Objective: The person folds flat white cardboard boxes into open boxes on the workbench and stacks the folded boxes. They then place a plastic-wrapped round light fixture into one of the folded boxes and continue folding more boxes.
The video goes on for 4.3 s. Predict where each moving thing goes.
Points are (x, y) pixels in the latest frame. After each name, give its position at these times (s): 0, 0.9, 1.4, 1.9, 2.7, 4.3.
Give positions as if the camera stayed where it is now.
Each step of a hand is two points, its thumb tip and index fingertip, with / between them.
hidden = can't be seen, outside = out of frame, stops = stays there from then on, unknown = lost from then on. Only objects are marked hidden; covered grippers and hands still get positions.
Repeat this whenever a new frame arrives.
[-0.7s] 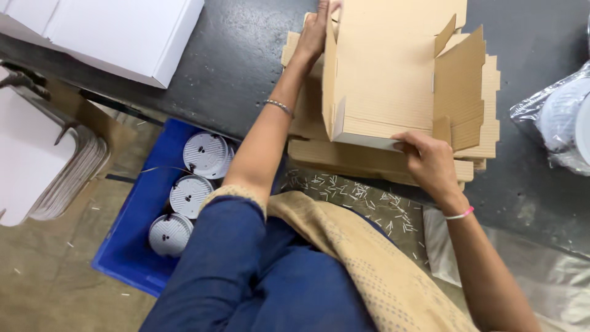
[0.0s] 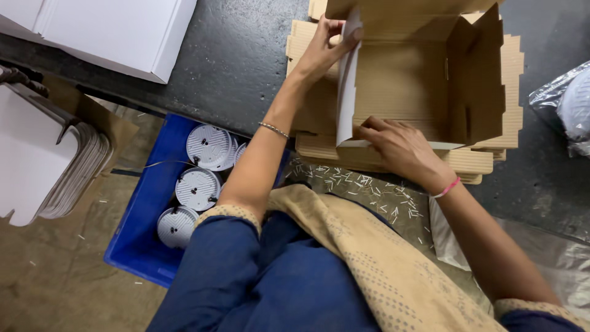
white folding cardboard box: (415, 78) (437, 68) (424, 62) (397, 67) (410, 69) (380, 71)
left hand: (363, 34)/(349, 17) (388, 123)/(379, 102) (391, 114)/(385, 104) (372, 119)/(381, 80) (409, 156)/(383, 125) (436, 122)/(424, 77)
right hand: (375, 147)/(361, 134) (425, 136)/(419, 116) (410, 127)/(421, 120) (516, 98)/(498, 60) (466, 116)/(446, 105) (449, 93)/(487, 67)

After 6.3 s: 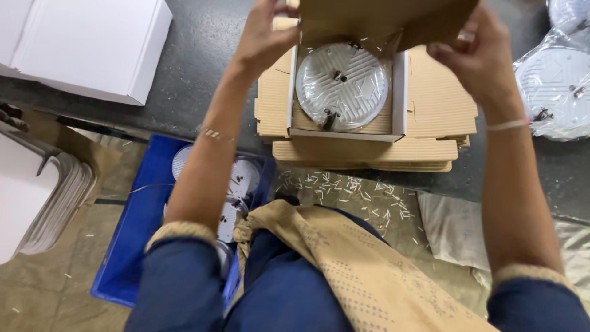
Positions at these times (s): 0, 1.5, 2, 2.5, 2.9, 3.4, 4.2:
white folding cardboard box: (348, 78) hidden hidden (385, 0) (381, 10) (381, 22) (389, 41)

